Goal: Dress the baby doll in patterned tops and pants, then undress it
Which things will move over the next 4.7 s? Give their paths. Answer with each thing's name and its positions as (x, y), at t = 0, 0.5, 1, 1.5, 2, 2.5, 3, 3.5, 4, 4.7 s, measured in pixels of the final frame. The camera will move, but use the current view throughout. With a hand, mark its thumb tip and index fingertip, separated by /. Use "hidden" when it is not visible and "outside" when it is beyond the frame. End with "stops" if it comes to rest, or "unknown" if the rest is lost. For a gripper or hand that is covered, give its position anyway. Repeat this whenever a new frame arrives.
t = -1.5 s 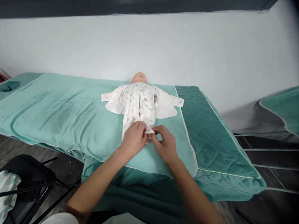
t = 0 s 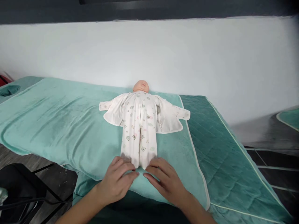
left hand: (131, 175)/(139, 175) (125, 130)/(129, 129) (134, 127)/(134, 122) (126, 132)/(125, 136) (111, 113)/(112, 112) (109, 112)/(108, 114) (111, 109)/(113, 109) (145, 110)/(144, 118) (141, 91)/(142, 93) (140, 90)/(141, 92)
right hand: (149, 173)/(146, 172) (153, 136)/(150, 134) (148, 135)/(146, 133) (152, 138)/(147, 136) (174, 119)/(173, 117) (166, 108)/(169, 113) (151, 90)/(153, 97) (142, 95)/(147, 99) (146, 90)/(146, 93) (144, 91)/(142, 92)

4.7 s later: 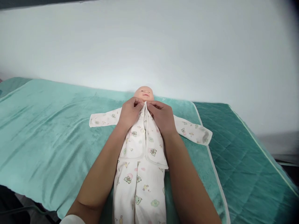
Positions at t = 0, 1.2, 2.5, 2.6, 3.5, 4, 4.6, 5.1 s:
left hand: (142, 103)/(143, 105) (142, 109)/(146, 104) (139, 117)/(143, 117) (140, 119)/(142, 118) (141, 118)/(143, 119) (141, 118)/(142, 120) (144, 119)/(144, 123) (139, 120)/(140, 123)
right hand: (148, 105)/(144, 104) (147, 111)/(147, 109) (144, 124)/(149, 122) (146, 126)/(148, 125) (150, 119)/(145, 118) (144, 123)/(144, 119) (142, 123)/(143, 121) (145, 125)/(144, 119)

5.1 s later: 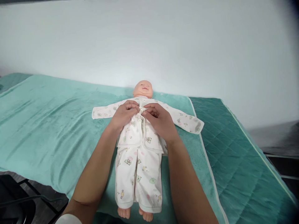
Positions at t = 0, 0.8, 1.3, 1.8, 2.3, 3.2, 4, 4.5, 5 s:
left hand: (140, 110)/(140, 112) (140, 110)/(141, 113) (138, 111)/(139, 110) (145, 123)/(143, 124) (144, 122)/(144, 124) (146, 123)/(142, 124) (147, 122)/(142, 122) (145, 123)/(141, 121) (144, 125)/(140, 119)
right hand: (144, 113)/(144, 108) (144, 114)/(144, 111) (145, 116)/(150, 120) (148, 129)/(151, 132) (152, 125)/(153, 126) (146, 127)/(147, 127) (146, 126)/(144, 127) (148, 121)/(148, 122) (147, 122)/(148, 123)

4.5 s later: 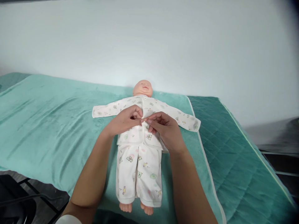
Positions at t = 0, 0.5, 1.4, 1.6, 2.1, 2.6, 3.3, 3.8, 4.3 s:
left hand: (145, 120)/(141, 119) (144, 122)/(140, 117) (144, 123)/(146, 120) (145, 123)/(143, 123) (141, 110)/(136, 117) (115, 112)/(118, 104) (90, 116)/(91, 107) (97, 128)/(97, 118) (122, 201)/(123, 187)
right hand: (147, 119)/(148, 120) (147, 120)/(148, 120) (145, 121)/(147, 121) (145, 121)/(147, 121) (151, 118)/(152, 118) (142, 124)/(141, 109) (180, 126)/(187, 117) (189, 125)/(191, 119) (199, 120)/(205, 115)

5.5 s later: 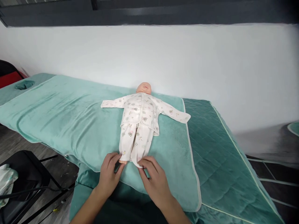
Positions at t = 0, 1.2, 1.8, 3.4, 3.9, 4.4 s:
white patterned baby pants: (136, 142) (131, 138) stops
white baby garment with teal prints: (7, 184) hidden hidden (53, 137) (165, 136) (194, 155)
left hand: (123, 162)/(123, 154) (131, 103)/(134, 105) (111, 100)/(117, 100) (69, 138)/(65, 128) (148, 146)/(147, 129) (122, 120)/(124, 120)
right hand: (141, 165)/(137, 164) (157, 110)/(160, 112) (178, 115)/(178, 112) (109, 154)/(123, 122) (161, 131)/(178, 113) (186, 140)/(193, 134)

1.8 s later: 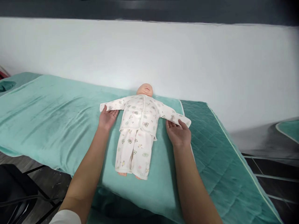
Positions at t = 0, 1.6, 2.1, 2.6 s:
white baby garment with teal prints: hidden (20, 182) (169, 150) (196, 163)
left hand: (106, 105)/(112, 105) (53, 160)/(49, 146) (153, 168)/(150, 144) (119, 131)/(121, 130)
right hand: (178, 121)/(178, 117) (105, 183)/(122, 140) (168, 149)/(185, 126) (188, 149)/(195, 141)

